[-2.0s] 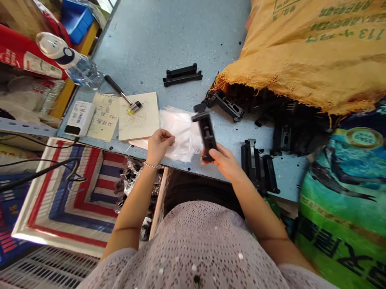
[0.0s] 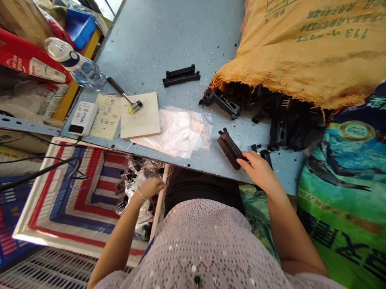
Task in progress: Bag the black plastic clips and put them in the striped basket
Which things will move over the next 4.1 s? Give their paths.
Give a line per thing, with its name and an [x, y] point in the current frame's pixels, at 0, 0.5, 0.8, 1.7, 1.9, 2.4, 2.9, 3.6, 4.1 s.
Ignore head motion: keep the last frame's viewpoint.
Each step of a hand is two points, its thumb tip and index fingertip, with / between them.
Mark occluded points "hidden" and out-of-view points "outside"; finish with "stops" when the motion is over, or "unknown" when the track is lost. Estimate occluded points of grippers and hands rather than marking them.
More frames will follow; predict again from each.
black plastic clip: [230, 149] [204, 125] [192, 123] [161, 182] [162, 194] [143, 184] hidden hidden hidden
black plastic clip: [265, 158] [265, 158] [265, 158] [265, 158] [265, 158] [265, 158] [265, 158] [253, 151] [189, 128]
clear plastic bag: hidden [182, 136] [178, 136] [161, 177] [163, 192] [144, 181] hidden hidden hidden
left hand: [169, 182]/[164, 188] [178, 133]/[176, 136] [168, 139]/[175, 129] [150, 199]/[156, 195] [149, 203]/[152, 204] [150, 195]/[151, 194] [164, 203]/[162, 201] [181, 132]/[178, 134] [167, 136]/[170, 122]
right hand: [238, 159]/[236, 159] [208, 136]/[204, 135] [193, 136]/[192, 139] [205, 180]/[194, 174] [239, 160]/[234, 153] [239, 161]/[236, 156] [256, 163]/[260, 154] [258, 170]/[253, 167] [205, 146]/[200, 141]

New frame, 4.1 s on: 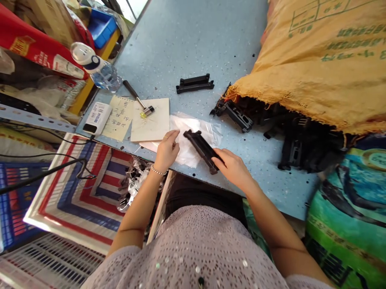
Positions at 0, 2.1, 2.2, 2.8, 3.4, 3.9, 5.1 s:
black plastic clip: [238, 116] [238, 116] [238, 116] [238, 116] [238, 116] [238, 116] [245, 129]
left hand: [175, 144]/[180, 130] [158, 200]/[158, 200] [160, 197]/[159, 198] [159, 141]/[161, 128] [153, 140]/[161, 129] [145, 134]/[154, 121] [204, 150]/[211, 141]
right hand: [213, 158]/[208, 153] [187, 175]/[183, 171] [191, 173]/[187, 169] [183, 146]/[183, 134] [173, 142]/[168, 137] [166, 157]/[160, 146] [245, 137]/[239, 131]

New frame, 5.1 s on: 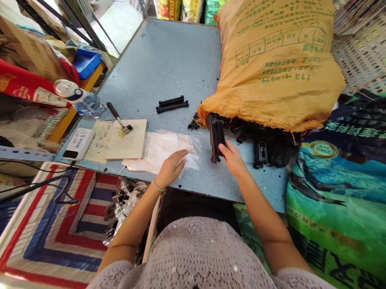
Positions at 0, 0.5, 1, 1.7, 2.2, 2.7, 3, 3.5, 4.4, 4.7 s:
black plastic clip: [216, 138] [216, 166] [219, 164] [238, 172] stops
black plastic clip: [261, 153] [261, 153] [263, 146] [204, 159] [208, 169] [212, 170] [215, 171] [221, 174] stops
black plastic clip: hidden hidden hidden hidden [245, 130] [221, 156] [214, 162] [200, 168] [211, 174] [211, 174]
black plastic clip: hidden hidden hidden hidden hidden hidden hidden [237, 144] [195, 160] [196, 167]
black plastic clip: hidden hidden hidden hidden hidden [245, 130] [245, 130] [245, 130] [245, 130] [218, 133]
left hand: [184, 161]/[190, 151] [210, 159]/[214, 153] [218, 166]/[211, 153] [208, 149]/[209, 149] [211, 165]/[207, 151] [225, 156]/[226, 151] [216, 157]/[218, 159] [202, 170]/[198, 154] [192, 151]/[204, 155] [201, 171]/[193, 155]
right hand: [218, 145]/[213, 140] [226, 160]/[222, 170] [258, 149]/[266, 145] [218, 159]/[220, 167] [238, 135]/[249, 130] [230, 177]/[234, 165] [225, 148]/[222, 156] [234, 148]/[227, 148] [198, 186]/[202, 183] [213, 137]/[219, 129]

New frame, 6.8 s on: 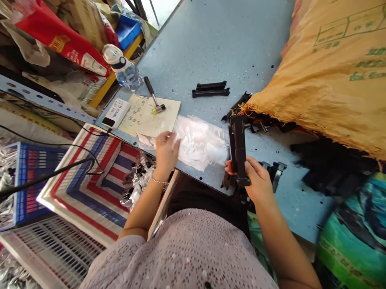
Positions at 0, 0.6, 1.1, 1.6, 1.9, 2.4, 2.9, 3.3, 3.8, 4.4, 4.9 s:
black plastic clip: [234, 168] [234, 168] [234, 168] [234, 168] [234, 168] [234, 168] [231, 167] [235, 139] [197, 140] [192, 151] [144, 172]
black plastic clip: [238, 150] [192, 149] [185, 148] [177, 139] [195, 140] [196, 156] hidden hidden hidden hidden hidden
clear plastic bag: [180, 140] [153, 139] [155, 140] [179, 155] [181, 148] [197, 152] hidden hidden hidden hidden hidden
clear plastic bag: hidden hidden hidden hidden hidden hidden hidden [198, 148] [188, 148] [191, 149] [141, 169]
left hand: [180, 139]/[178, 134] [137, 135]/[139, 136] [144, 137]/[140, 141] [178, 150]/[165, 150] [168, 145]/[174, 145] [192, 179]/[207, 166] unknown
right hand: [241, 160]/[233, 158] [202, 158]/[196, 161] [194, 155]/[188, 157] [192, 147]/[185, 153] [202, 150]/[197, 155] [200, 167]/[197, 173] [242, 161]/[227, 156] [237, 155]/[239, 145] [200, 148]/[199, 149] [200, 159]/[200, 151] [256, 177]/[238, 165]

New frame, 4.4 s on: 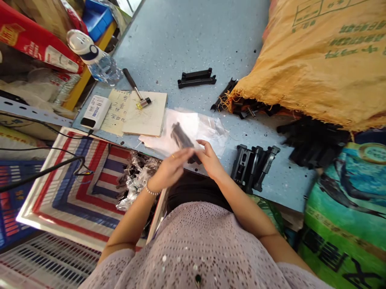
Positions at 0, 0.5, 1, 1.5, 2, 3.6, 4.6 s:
black plastic clip: [253, 167] [253, 167] [253, 167] [253, 167] [253, 167] [233, 159] [195, 148]
black plastic clip: [241, 164] [244, 169] [224, 149] [188, 142] [189, 143] hidden hidden
black plastic clip: [185, 144] [137, 173] hidden hidden hidden hidden hidden
clear plastic bag: [183, 141] [134, 169] hidden hidden hidden hidden hidden
left hand: [179, 161]/[192, 147] [148, 192]/[152, 192] [162, 182]/[160, 184] [181, 149]/[175, 152] [163, 150]/[172, 146] unknown
right hand: [193, 151]/[193, 143] [249, 161]/[231, 152] [232, 160]/[235, 150] [198, 161]/[192, 152] [199, 163]/[196, 145] [238, 173]/[241, 168] [200, 147]/[198, 151]

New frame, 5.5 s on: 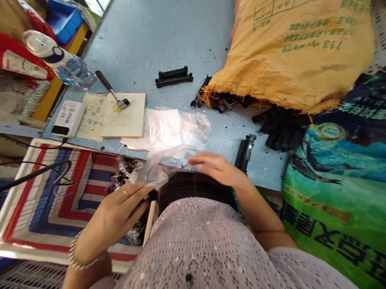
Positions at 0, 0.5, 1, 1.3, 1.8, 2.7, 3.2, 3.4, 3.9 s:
black plastic clip: [245, 153] [247, 160] [244, 150] [223, 128] [177, 113] [162, 137] [127, 176] hidden hidden
clear plastic bag: [165, 130] [165, 130] [165, 130] [171, 130] [167, 132] [165, 134] [131, 172] hidden hidden
right hand: [202, 164]/[190, 160] [260, 155]/[245, 148] [255, 157]/[252, 152] [227, 144]/[223, 142] [184, 134]/[182, 135] [176, 149]/[174, 151] [165, 164]/[162, 163] [186, 158]/[182, 155] [192, 106]/[193, 99]

